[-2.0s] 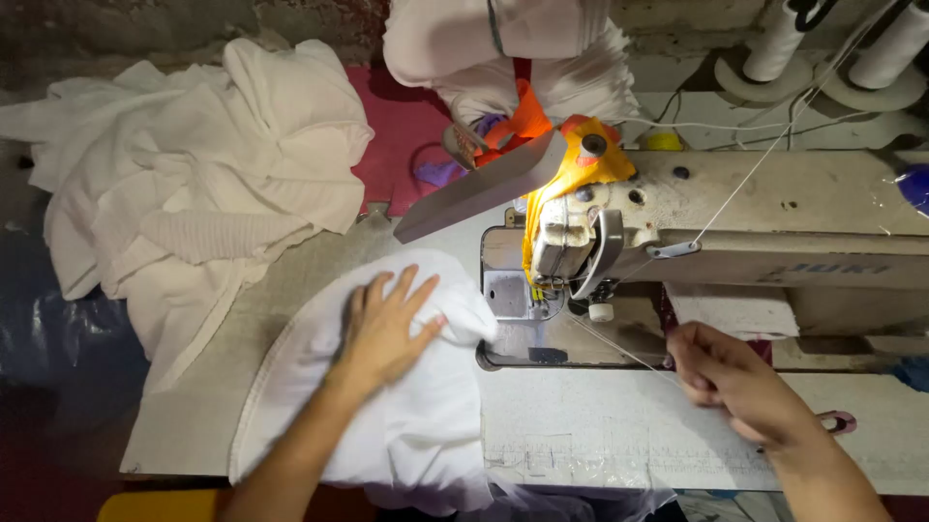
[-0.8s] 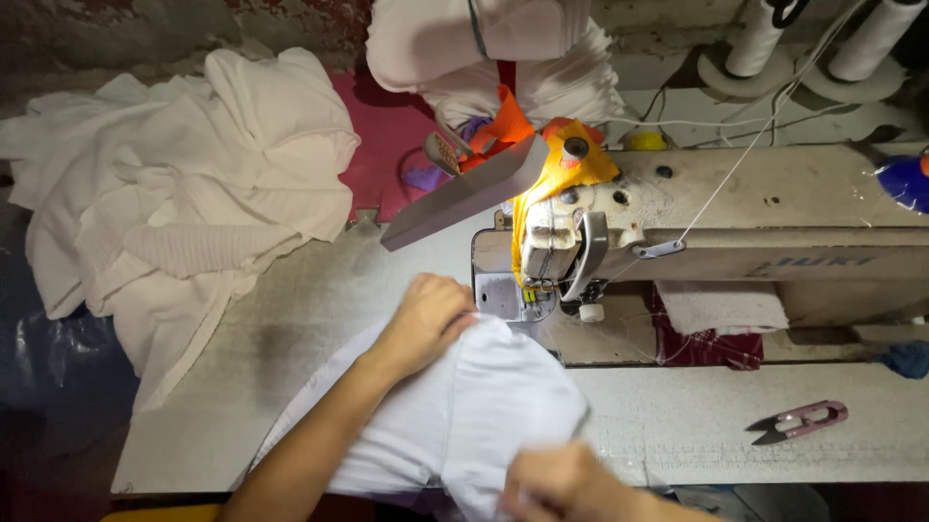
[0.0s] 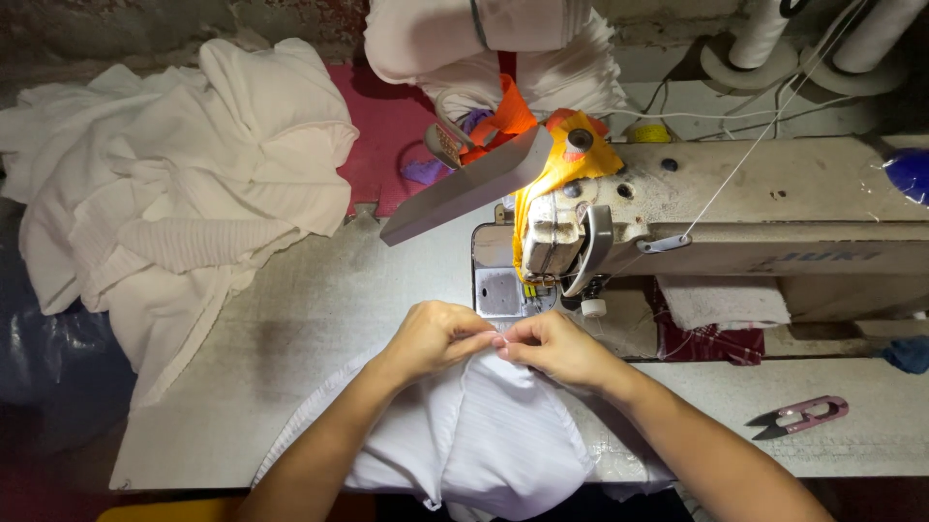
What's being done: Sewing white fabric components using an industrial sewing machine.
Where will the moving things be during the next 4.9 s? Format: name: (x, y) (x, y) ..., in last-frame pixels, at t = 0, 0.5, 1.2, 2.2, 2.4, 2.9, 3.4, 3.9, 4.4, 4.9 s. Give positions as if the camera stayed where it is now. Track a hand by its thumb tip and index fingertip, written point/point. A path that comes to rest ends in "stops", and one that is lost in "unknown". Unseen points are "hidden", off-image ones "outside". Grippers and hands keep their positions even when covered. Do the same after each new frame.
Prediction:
white ribbed garment piece: (457, 423) (440, 402) (451, 395) (431, 389) (433, 396) (428, 401) (425, 397) (422, 400) (442, 391) (425, 388)
pink thread snips: (801, 416) (801, 416) (801, 416) (801, 416) (801, 416) (790, 427) (536, 336) (547, 343) (854, 374) (854, 374)
left hand: (499, 339)/(498, 337) (457, 285)/(454, 290) (432, 288)/(437, 276) (554, 371)/(551, 355) (542, 338)/(536, 338) (505, 294)/(517, 296) (495, 291)/(501, 290) (495, 297)/(501, 297) (545, 355)/(546, 354) (570, 404)/(536, 396)
right hand: (503, 352)/(498, 355) (544, 410)/(547, 415) (561, 374)/(559, 364) (665, 278)/(654, 290) (675, 293)/(676, 293) (818, 450)/(799, 404) (529, 347)/(526, 333) (533, 350)/(546, 353) (645, 384)/(655, 339) (587, 448)/(593, 462)

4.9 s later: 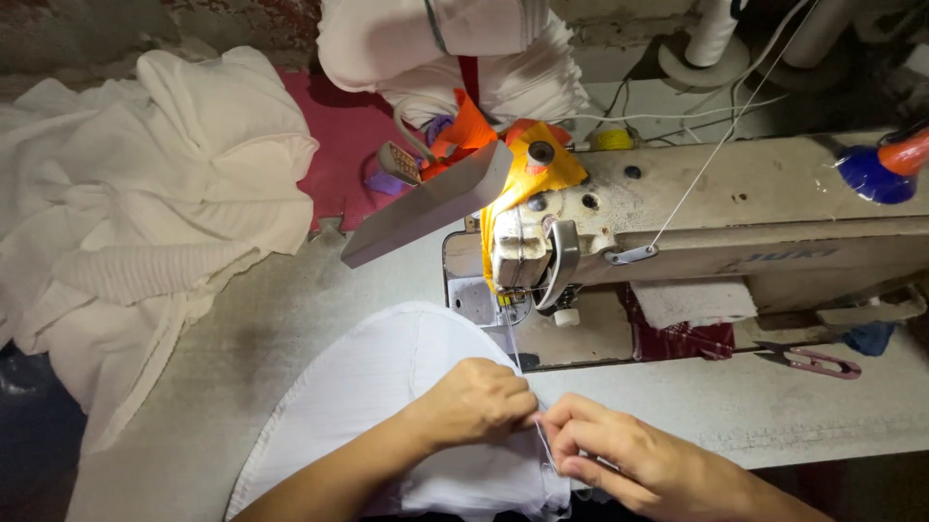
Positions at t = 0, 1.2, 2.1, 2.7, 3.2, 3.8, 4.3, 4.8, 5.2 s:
white ribbed garment piece: (395, 413) (413, 433) (384, 413) (398, 390) (400, 383) (394, 389) (401, 404) (410, 436) (400, 446)
pink thread snips: (813, 362) (813, 362) (813, 362) (813, 362) (813, 362) (813, 362) (813, 362) (813, 362) (793, 395)
left hand: (546, 417)/(511, 411) (448, 321)/(453, 294) (496, 386)/(483, 298) (509, 360)/(506, 279) (503, 361)/(499, 271) (471, 290)/(451, 241) (416, 292)/(412, 277) (466, 409)/(443, 370) (471, 437)/(435, 443)
right hand: (563, 466)/(570, 479) (502, 442)/(496, 395) (510, 357)/(501, 328) (509, 358)/(512, 311) (510, 345)/(512, 311) (513, 345)/(510, 311) (516, 345)/(511, 318) (714, 389)/(721, 342) (808, 411)/(778, 358)

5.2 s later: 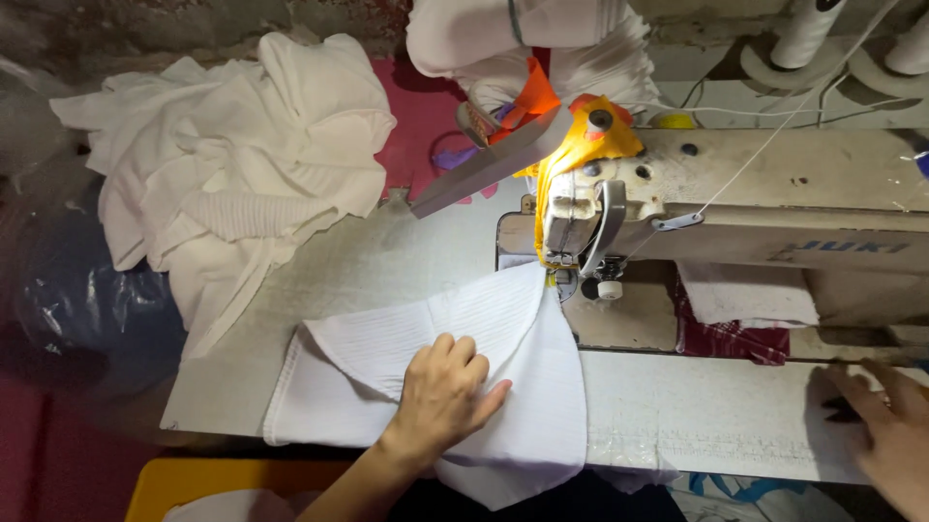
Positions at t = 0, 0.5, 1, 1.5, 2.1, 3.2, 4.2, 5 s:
pink thread snips: (849, 407) (733, 430) (574, 372) (560, 360) (523, 344) (672, 352) (723, 367) (723, 367)
left hand: (507, 384)/(474, 382) (508, 374)/(486, 391) (519, 371)/(507, 324) (471, 349)/(474, 379) (481, 349)/(481, 378) (484, 341)/(497, 329) (457, 333)/(461, 322) outside/(640, 518)
right hand: (866, 427)/(835, 366) (723, 417)/(703, 419) (560, 383)/(560, 356) (542, 372)/(553, 350) (510, 352)/(532, 350) (656, 392)/(660, 359) (530, 362)/(534, 361) unknown

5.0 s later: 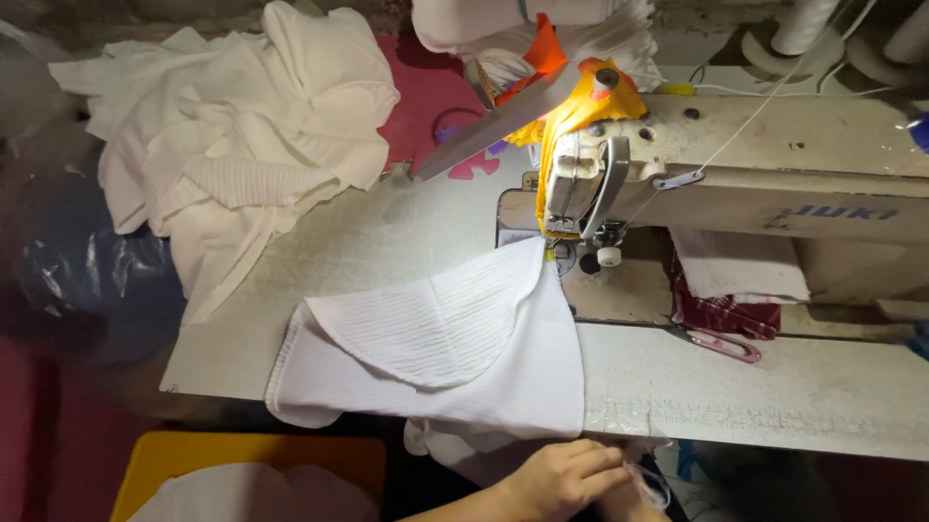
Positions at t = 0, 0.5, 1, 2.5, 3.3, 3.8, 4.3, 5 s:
white ribbed garment piece: (443, 348) (443, 348) (430, 348) (416, 314) (414, 309) (416, 305) (417, 298) (410, 297)
left hand: (619, 486)/(633, 479) (588, 483)/(580, 476) (377, 315)/(381, 279) (527, 225)/(526, 193) (530, 227)/(527, 197) (528, 232)/(528, 201) (539, 274)/(533, 236) (541, 282)/(532, 238)

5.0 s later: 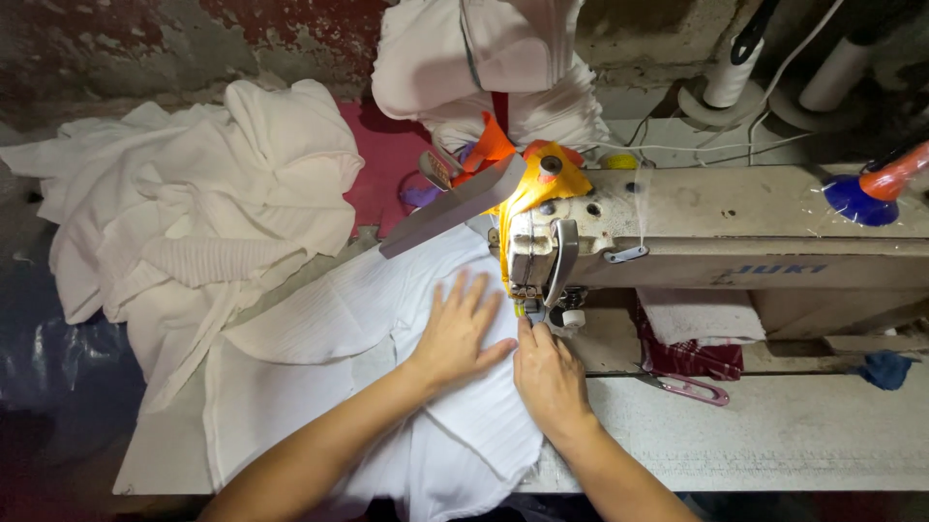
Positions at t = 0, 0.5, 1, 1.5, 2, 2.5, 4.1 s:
white ribbed garment piece: (385, 362) (381, 366) (377, 362) (375, 358) (379, 373) (389, 380) (410, 291)
left hand: (514, 343)/(501, 299) (512, 355)/(506, 313) (513, 364)/(505, 308) (505, 361)/(505, 297) (506, 336)/(496, 283) (497, 320)/(472, 282) outside/(511, 429)
right hand: (518, 347)/(522, 319) (521, 350)/(522, 319) (525, 348)/(523, 319) (514, 361)/(525, 334) (517, 360)/(519, 347) (521, 347)/(522, 345) (553, 472)/outside

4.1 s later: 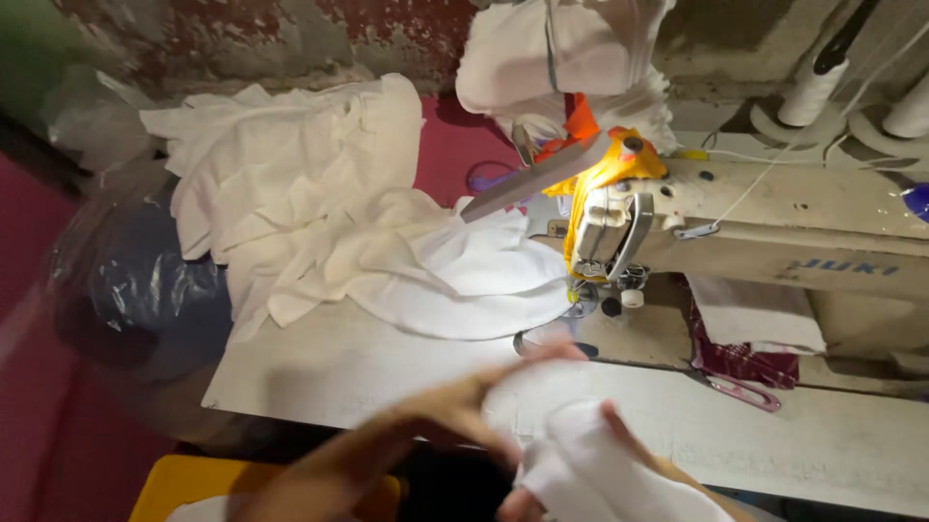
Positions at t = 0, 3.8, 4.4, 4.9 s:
white garment piece: (610, 467) (503, 363) (507, 369) (507, 376)
left hand: (512, 461)/(575, 364) (564, 309)/(562, 299) (560, 302)/(559, 300) (568, 334)/(561, 313)

